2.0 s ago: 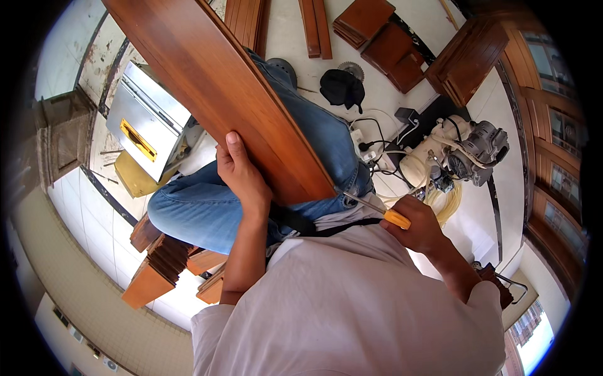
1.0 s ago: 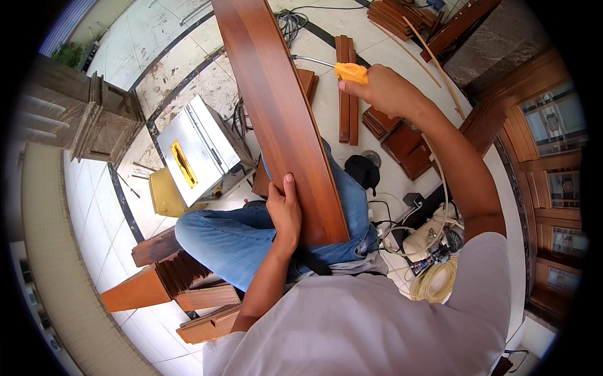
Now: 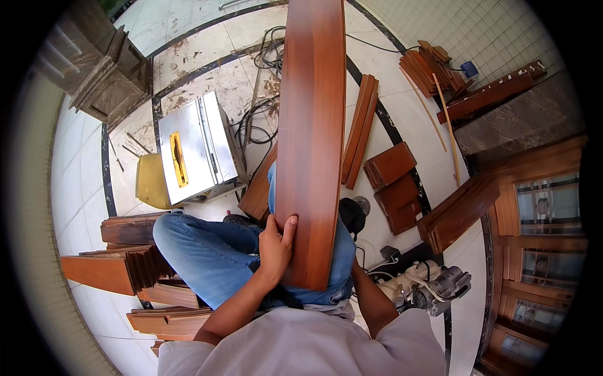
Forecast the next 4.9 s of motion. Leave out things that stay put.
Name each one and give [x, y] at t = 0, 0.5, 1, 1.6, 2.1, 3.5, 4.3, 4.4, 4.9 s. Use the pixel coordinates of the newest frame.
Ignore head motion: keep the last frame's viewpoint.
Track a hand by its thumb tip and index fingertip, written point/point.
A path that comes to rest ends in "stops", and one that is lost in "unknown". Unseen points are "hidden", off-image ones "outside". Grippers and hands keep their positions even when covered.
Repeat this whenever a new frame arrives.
reddish-brown wooden floor plank: [312, 127] [366, 143] [457, 191] [471, 215] [465, 212] stops
reddish-brown wooden floor plank: [260, 188] [260, 188] [260, 188] [260, 188] [260, 188] [287, 143] [283, 144] [281, 142] [280, 127]
left hand: [292, 216]/[282, 222] [308, 213]/[298, 214] [396, 227]/[393, 212] [211, 220]/[208, 210] [229, 230]/[227, 223] [269, 215]/[250, 191] [278, 213]/[261, 184] [285, 208]/[266, 182] [303, 206]/[271, 179]
right hand: [332, 247]/[333, 244] [359, 234]/[352, 230] [412, 245]/[401, 247] [464, 234]/[457, 240] [452, 230]/[457, 238] [345, 184]/[365, 157] [308, 157]/[323, 130] [296, 140]/[312, 129] [297, 143]/[294, 139]

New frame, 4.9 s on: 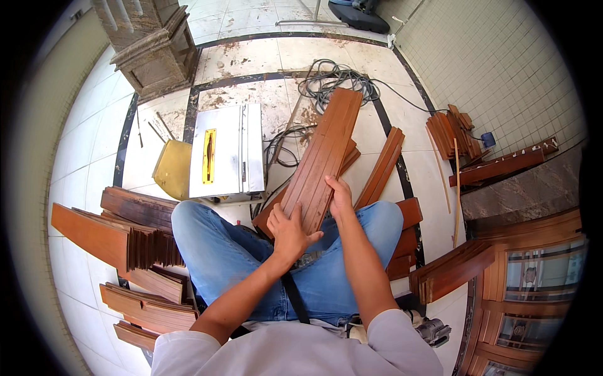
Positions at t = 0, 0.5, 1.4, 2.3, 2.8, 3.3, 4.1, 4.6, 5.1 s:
reddish-brown wooden floor plank: [323, 158] [249, 85] [185, 176] [198, 121] [202, 106] [209, 94] [207, 113] [207, 123] [207, 123]
left hand: [320, 235]/[297, 202] [255, 250]/[251, 225] [163, 269]/[159, 258] [188, 170]/[182, 165] [196, 142]/[192, 140] [200, 128]/[196, 126] [198, 155]/[194, 150] [198, 173]/[191, 168] [196, 175]/[191, 170]
right hand: [328, 176]/[325, 172] [294, 188]/[293, 177] [277, 128]/[282, 112] [276, 130]/[280, 118] [270, 138]/[273, 126] [274, 154]/[274, 143] [255, 152]/[253, 143] [246, 150]/[246, 140] [255, 149]/[254, 136]

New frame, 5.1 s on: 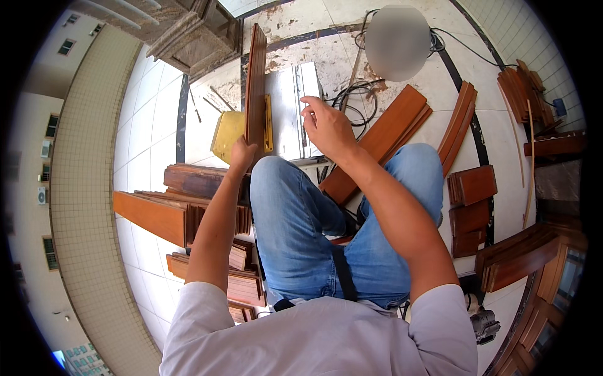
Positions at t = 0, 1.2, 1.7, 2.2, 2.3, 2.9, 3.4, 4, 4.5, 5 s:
reddish-brown wooden floor plank: [255, 91] [250, 171] [238, 197] [251, 152] [266, 151] [295, 126] [390, 67] [533, 243] [518, 272] [519, 278]
left hand: [254, 144]/[250, 139] [257, 254]/[250, 245] [246, 273]/[244, 264] [248, 261]/[239, 239] [270, 257]/[257, 235] [255, 223]/[265, 228] [281, 182]/[290, 185] [456, 237]/[447, 241] [452, 253]/[446, 263] [447, 267]/[433, 277]
right hand: [309, 113]/[305, 99] [309, 118]/[308, 107] [307, 122]/[305, 110] [264, 164]/[259, 161] [274, 165]/[270, 168] [301, 161]/[290, 148] [368, 165]/[361, 136] [473, 282]/[468, 259] [467, 265]/[465, 240] [461, 276]/[458, 268]

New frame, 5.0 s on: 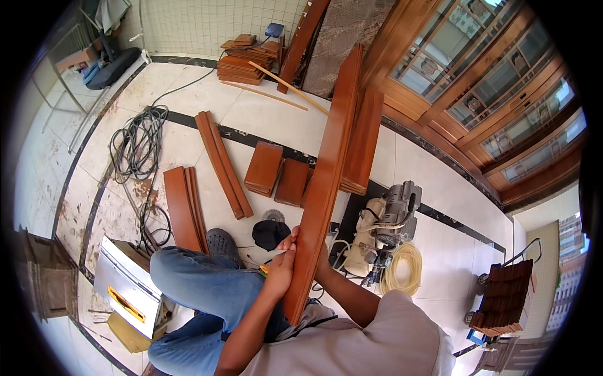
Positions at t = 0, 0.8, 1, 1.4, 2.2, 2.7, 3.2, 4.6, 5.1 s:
reddish-brown wooden floor plank: [328, 179] [348, 189] [353, 178] [364, 145] [363, 139] stops
reddish-brown wooden floor plank: [180, 210] [180, 210] [180, 210] [180, 210] [180, 210] [191, 233] [193, 228] [156, 280] [142, 314]
left hand: [290, 245]/[300, 257] [310, 246]/[312, 246] [317, 226]/[320, 230] [281, 226]/[283, 221] [154, 285]/[161, 282] [216, 289]/[202, 287] [227, 289]/[196, 284] [177, 357]/[192, 317] [182, 370]/[191, 343]
right hand: [303, 236]/[294, 236] [353, 207]/[349, 213] [360, 213]/[346, 212] [364, 192]/[360, 191] [286, 246]/[282, 249] [168, 202]/[166, 197] [158, 225]/[160, 220] [157, 263]/[165, 265] [144, 314]/[148, 308]

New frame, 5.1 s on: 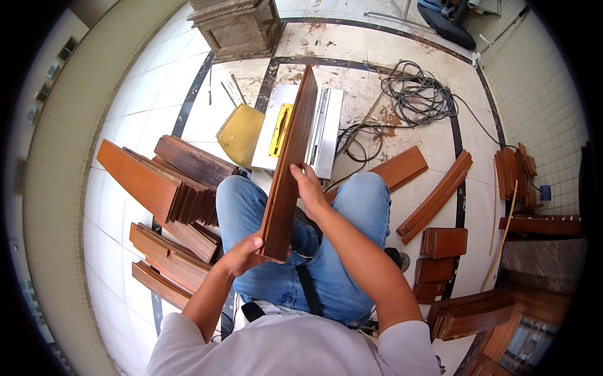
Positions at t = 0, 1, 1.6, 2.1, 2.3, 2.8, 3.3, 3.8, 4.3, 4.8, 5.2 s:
reddish-brown wooden floor plank: [290, 160] [280, 96] [288, 77] [290, 76] [288, 83] [283, 104] [279, 114] [268, 140] [266, 149] [256, 170] [251, 179]
left hand: [260, 238]/[286, 231] [257, 138]/[259, 124] [275, 111]/[275, 99] [274, 116]/[275, 103] [271, 124]/[273, 111] [260, 162]/[263, 145] [256, 179]/[255, 161] [245, 224]/[243, 200] [242, 232]/[239, 209] [229, 268]/[228, 243] [228, 273]/[227, 249]
right hand: [295, 165]/[296, 163] [329, 153]/[335, 146] [350, 168]/[354, 162] [351, 169]/[356, 163] [343, 166]/[348, 160] [329, 164]/[333, 156] [327, 164]/[333, 155] [325, 166]/[330, 156] [323, 167]/[328, 156] [324, 170]/[330, 160] [326, 171]/[331, 160]

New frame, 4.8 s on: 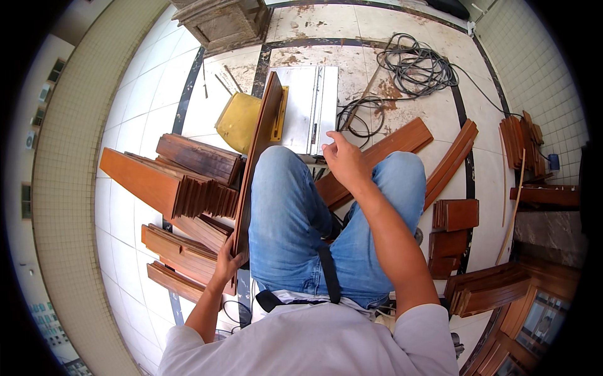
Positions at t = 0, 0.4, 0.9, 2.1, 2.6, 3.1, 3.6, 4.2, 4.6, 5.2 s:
reddish-brown wooden floor plank: [256, 155] [252, 164] [229, 182] [526, 230] [510, 305] [502, 308] [495, 302] [498, 298] stops
left hand: [240, 257]/[238, 232] [240, 262]/[237, 238] [213, 264]/[214, 241] [397, 316]/[419, 273] [369, 240]/[371, 236] [298, 194]/[299, 190] [296, 203]/[297, 198] [303, 213]/[300, 209] [329, 191]/[332, 183] [326, 193]/[314, 186]
right hand: [325, 146]/[330, 136] [327, 147]/[332, 136] [325, 153]/[329, 143] [454, 261]/[438, 251] [484, 303]/[481, 301] [496, 301]/[496, 301] [457, 301]/[462, 296] [439, 270]/[436, 263] [460, 191]/[461, 182] [434, 165]/[437, 160]

